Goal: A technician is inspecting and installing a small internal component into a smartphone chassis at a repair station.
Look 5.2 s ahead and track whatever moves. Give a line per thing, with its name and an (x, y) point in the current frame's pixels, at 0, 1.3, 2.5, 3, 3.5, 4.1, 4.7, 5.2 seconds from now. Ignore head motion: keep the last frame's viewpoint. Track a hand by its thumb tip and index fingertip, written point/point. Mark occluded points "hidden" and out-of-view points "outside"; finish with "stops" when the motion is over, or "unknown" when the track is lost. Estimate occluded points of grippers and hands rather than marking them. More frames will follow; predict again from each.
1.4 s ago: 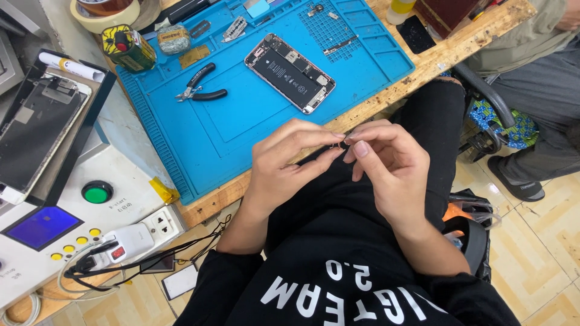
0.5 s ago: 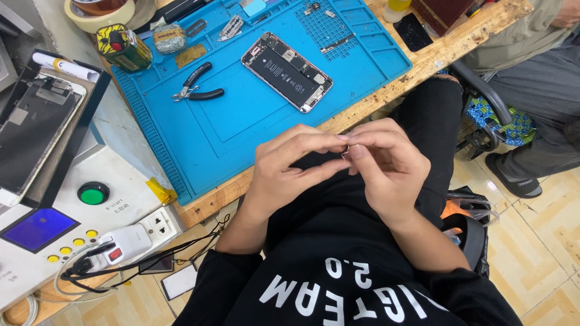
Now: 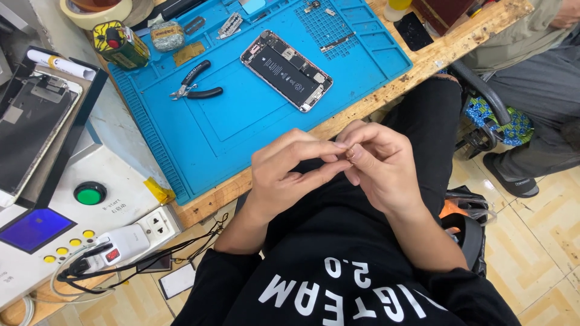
small copper-colored phone component: (347, 154) (348, 140) hidden (256, 154) (247, 162) (266, 136) (291, 161) (273, 152)
left hand: (349, 162)/(345, 144) (348, 144)/(353, 136) (267, 103)/(277, 99) (166, 128)/(190, 119) (162, 135)/(201, 142) (278, 159)/(263, 133) (296, 164)/(290, 151) (281, 154)/(271, 145)
right hand: (347, 146)/(342, 148) (351, 138)/(351, 142) (381, 143)/(379, 153) (313, 190)/(313, 196) (250, 168)/(252, 154) (277, 138)/(269, 128) (298, 151)/(289, 132) (289, 146)/(282, 143)

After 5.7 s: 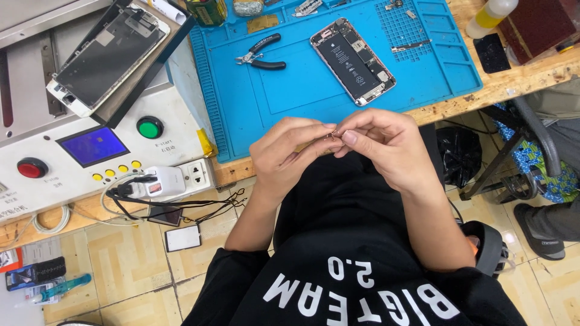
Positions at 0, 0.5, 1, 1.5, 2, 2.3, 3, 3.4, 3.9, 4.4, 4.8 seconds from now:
small copper-colored phone component: (333, 134) (334, 135) (333, 138) (326, 132) (327, 133) (326, 132) (329, 136) (331, 138) (332, 140) (313, 145) (299, 145)
left hand: (339, 137)/(333, 127) (339, 139)/(332, 127) (334, 142)/(329, 132) (331, 136)/(326, 125) (330, 135)/(327, 125) (330, 135)/(327, 125) (330, 137)/(325, 128) (331, 140)/(328, 129) (334, 142)/(332, 132) (320, 147)/(311, 135) (312, 153)/(299, 139)
right hand: (345, 136)/(338, 134) (344, 136)/(337, 134) (341, 142)/(335, 137) (339, 134)/(332, 133) (340, 137)/(331, 133) (339, 137)/(331, 134) (345, 142)/(347, 129) (343, 140)/(345, 133) (341, 139)/(342, 136) (282, 86)/(278, 54) (258, 76)/(256, 49)

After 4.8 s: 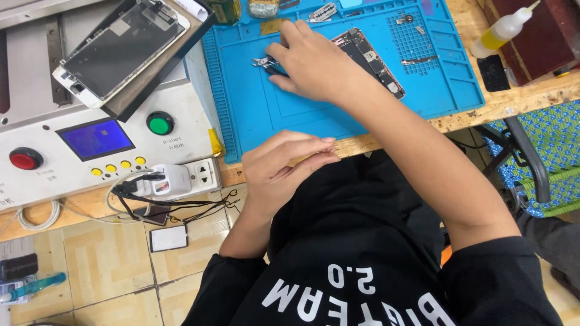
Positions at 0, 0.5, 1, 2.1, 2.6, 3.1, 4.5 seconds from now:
small copper-colored phone component: (332, 149) (335, 147) (361, 162) (361, 169) (360, 169) (360, 170) (348, 195)
black-handled flush cutters: (270, 64) (377, 111) (402, 155) (385, 165) (381, 167) (381, 167) (370, 184)
left hand: (338, 157)/(329, 142) (343, 157)/(339, 139) (365, 174)/(363, 151) (361, 181)/(358, 156) (362, 178)/(358, 156) (361, 177)/(360, 159) (353, 186)/(357, 185)
right hand: (273, 76)/(274, 49) (396, 111)/(362, 106) (393, 172)/(375, 141) (377, 183)/(365, 159) (372, 185)/(363, 159) (369, 181)/(364, 161) (362, 196)/(354, 185)

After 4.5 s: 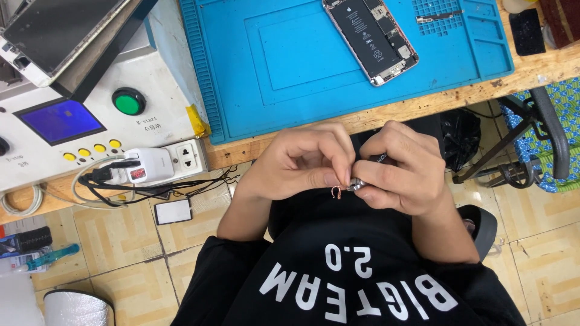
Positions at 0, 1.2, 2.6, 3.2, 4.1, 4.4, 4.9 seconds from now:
small copper-colored phone component: (337, 191) (334, 192) (334, 176) (341, 149) (349, 137) stops
black-handled flush cutters: (365, 177) (361, 178) (363, 166) (370, 142) (396, 139) stops
left hand: (344, 180)/(349, 179) (341, 180)/(346, 186) (345, 165)/(357, 159) (349, 160)/(351, 141) (355, 150)/(356, 124) (355, 147)/(356, 122) (355, 144)/(354, 120)
right hand: (356, 189)/(348, 175) (351, 190)/(344, 177) (354, 175)/(350, 161) (361, 150)/(368, 138) (359, 129)/(357, 131) (358, 133)/(356, 135) (363, 130)/(357, 131)

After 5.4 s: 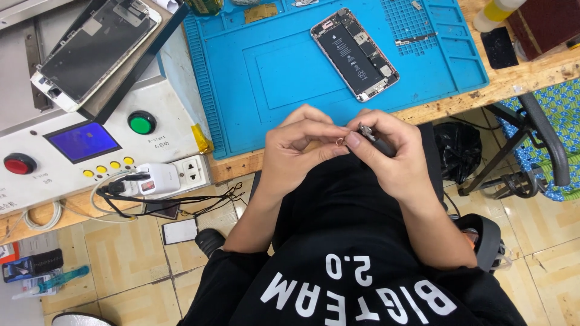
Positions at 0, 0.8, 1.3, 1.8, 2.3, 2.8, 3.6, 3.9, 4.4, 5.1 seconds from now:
small copper-colored phone component: (339, 140) (333, 140) (338, 143) (338, 144) (340, 144) (342, 143) (341, 146) (342, 146) (341, 145) (338, 154)
black-handled flush cutters: (374, 139) (367, 131) (362, 141) (360, 143) (361, 143) (363, 143) (361, 145) (361, 144) (357, 145) (352, 153)
left hand: (346, 149)/(343, 127) (339, 149)/(336, 126) (342, 149)/(339, 128) (342, 151)/(340, 130) (340, 152)/(338, 131) (345, 151)/(341, 131) (342, 154)/(342, 131) (345, 154)/(342, 130) (344, 154)/(341, 130) (334, 151)/(337, 143)
right hand: (346, 135)/(343, 139) (375, 129)/(353, 123) (355, 136)/(344, 131) (362, 133)/(346, 136) (363, 133)/(345, 137) (363, 136)/(346, 138) (366, 135)/(349, 138) (364, 134)/(349, 136) (361, 133)/(347, 137) (358, 134)/(342, 152)

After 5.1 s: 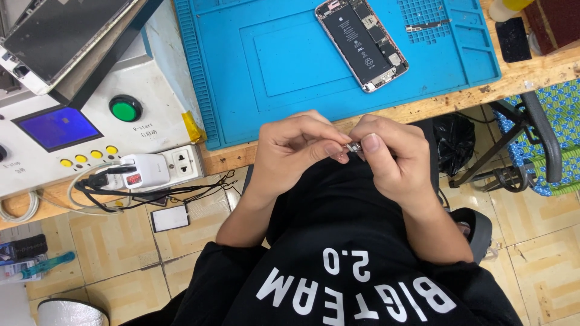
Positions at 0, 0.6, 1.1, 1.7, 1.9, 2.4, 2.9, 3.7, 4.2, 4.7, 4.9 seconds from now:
small copper-colored phone component: (344, 150) (344, 152) (343, 153) (335, 122) (307, 104) (274, 141) (313, 139) (331, 135) (334, 133) (333, 139) (332, 141)
black-handled flush cutters: (358, 149) (356, 150) (356, 150) (373, 122) (379, 96) (260, 94) (274, 86) stops
left hand: (341, 147)/(345, 138) (343, 144)/(347, 141) (341, 145)/(345, 142) (338, 132)/(335, 108) (314, 114)/(307, 91) (292, 153)/(277, 130) (321, 153)/(307, 134) (335, 140)/(326, 123) (343, 144)/(333, 119) (339, 148)/(331, 126) (340, 150)/(331, 126)
right hand: (367, 129)/(348, 147) (366, 128)/(346, 152) (363, 131)/(345, 155) (363, 125)/(359, 110) (366, 104)/(367, 83) (250, 103)/(250, 76) (340, 135)/(331, 129) (345, 127)/(335, 125) (347, 127)/(338, 125) (350, 127)/(336, 137) (347, 129)/(336, 137)

